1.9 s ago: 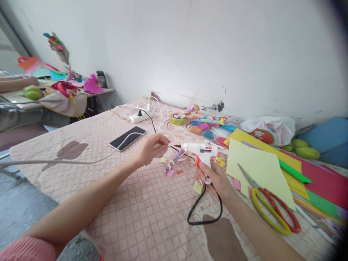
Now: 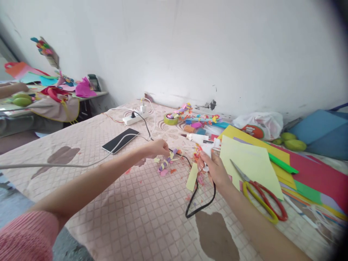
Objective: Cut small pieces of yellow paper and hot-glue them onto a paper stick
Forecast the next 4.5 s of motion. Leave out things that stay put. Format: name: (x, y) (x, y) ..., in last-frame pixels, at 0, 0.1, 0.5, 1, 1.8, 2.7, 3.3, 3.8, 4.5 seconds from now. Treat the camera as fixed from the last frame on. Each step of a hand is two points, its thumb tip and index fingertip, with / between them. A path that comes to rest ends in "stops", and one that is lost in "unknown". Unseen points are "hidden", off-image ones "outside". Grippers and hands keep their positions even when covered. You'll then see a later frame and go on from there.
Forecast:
white hot glue gun: (204, 143) (205, 142) (205, 142) (205, 142) (206, 142) (196, 152) stops
small yellow paper piece: (157, 160) (157, 160) (157, 160) (157, 160) (159, 155) (160, 150) stops
left hand: (168, 156)/(167, 157) (168, 157)/(166, 157) (169, 157)/(171, 154) (171, 159)/(171, 152) (158, 157)/(155, 157) (157, 150)/(158, 151) stops
right hand: (202, 152)/(202, 164) (202, 152)/(202, 164) (202, 151)/(203, 163) (202, 152)/(203, 162) (202, 152)/(204, 163) (196, 163)/(198, 176) (194, 163)/(197, 178) stops

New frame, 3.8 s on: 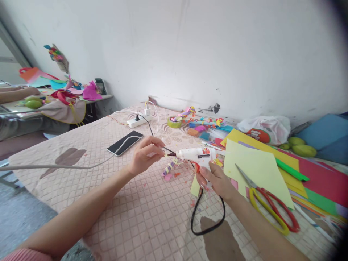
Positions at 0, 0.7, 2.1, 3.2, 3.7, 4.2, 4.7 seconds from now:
white hot glue gun: (200, 156) (200, 156) (211, 148) (211, 147) (213, 146) (206, 141) (189, 138)
small yellow paper piece: (165, 155) (165, 156) (177, 157) (177, 159) stops
left hand: (163, 154)/(163, 155) (163, 155)/(164, 156) (178, 159)/(172, 159) (175, 162)/(172, 162) (175, 162)/(173, 158) (174, 156)/(171, 155) (173, 156)/(170, 155)
right hand: (199, 167)/(203, 183) (200, 168)/(203, 184) (208, 158)/(208, 169) (211, 158)/(211, 168) (212, 158)/(212, 170) (203, 148)/(205, 159) (187, 145)/(188, 146)

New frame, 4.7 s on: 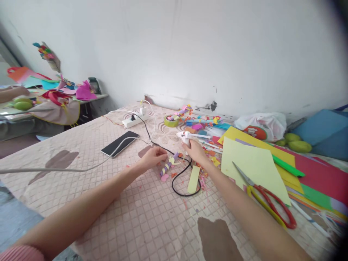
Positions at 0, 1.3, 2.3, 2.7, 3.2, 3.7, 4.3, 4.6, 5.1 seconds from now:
left hand: (169, 156)/(166, 155) (173, 158)/(170, 156) (172, 159)/(170, 157) (171, 160)/(168, 157) (170, 164)/(171, 159) stops
right hand: (183, 144)/(185, 146) (177, 164)/(174, 160) (175, 165)/(174, 160) (176, 166)/(175, 159) (177, 165)/(174, 160) (177, 166)/(175, 163) stops

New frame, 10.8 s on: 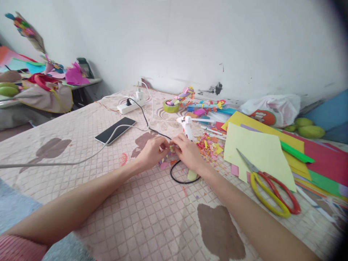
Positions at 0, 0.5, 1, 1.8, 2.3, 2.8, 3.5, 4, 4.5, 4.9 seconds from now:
left hand: (167, 149)/(169, 150) (165, 149)/(169, 148) (165, 147)/(167, 147) (166, 146)/(166, 146) (167, 147)/(167, 146) (165, 145)/(165, 144) (152, 128)/(152, 127) (172, 151)/(172, 151) (168, 150)/(168, 153) (167, 149)/(168, 153)

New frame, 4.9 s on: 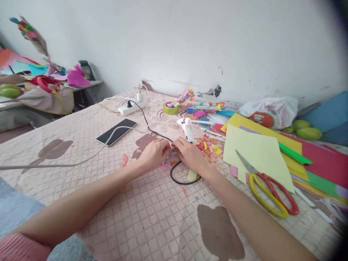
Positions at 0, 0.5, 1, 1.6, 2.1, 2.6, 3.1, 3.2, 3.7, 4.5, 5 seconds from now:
white hot glue gun: (186, 126) (186, 126) (186, 126) (185, 124) (201, 128) (195, 143) (195, 142) (195, 143) (197, 128) (190, 131) (190, 132)
small yellow paper piece: hidden hidden (170, 151) (170, 141) (165, 135) (165, 133) (165, 134) (165, 134) (170, 141) (178, 149) (177, 148)
left hand: (167, 150)/(168, 154) (168, 151)/(168, 153) (168, 148)/(166, 152) (170, 143)/(167, 146) (165, 138)/(164, 139) (165, 136)/(164, 138) (165, 137)/(165, 138) (165, 137)/(165, 138) (171, 141)/(168, 145) (175, 150)/(173, 154) (174, 151)/(173, 154)
right hand: (176, 149)/(172, 149) (175, 149)/(172, 150) (188, 136)/(188, 139) (181, 130)/(185, 133) (197, 135)/(197, 151) (190, 149)/(195, 166) (189, 149)/(194, 166) (189, 149)/(194, 166) (191, 134)/(196, 144) (186, 136)/(187, 142) (186, 137)/(187, 142)

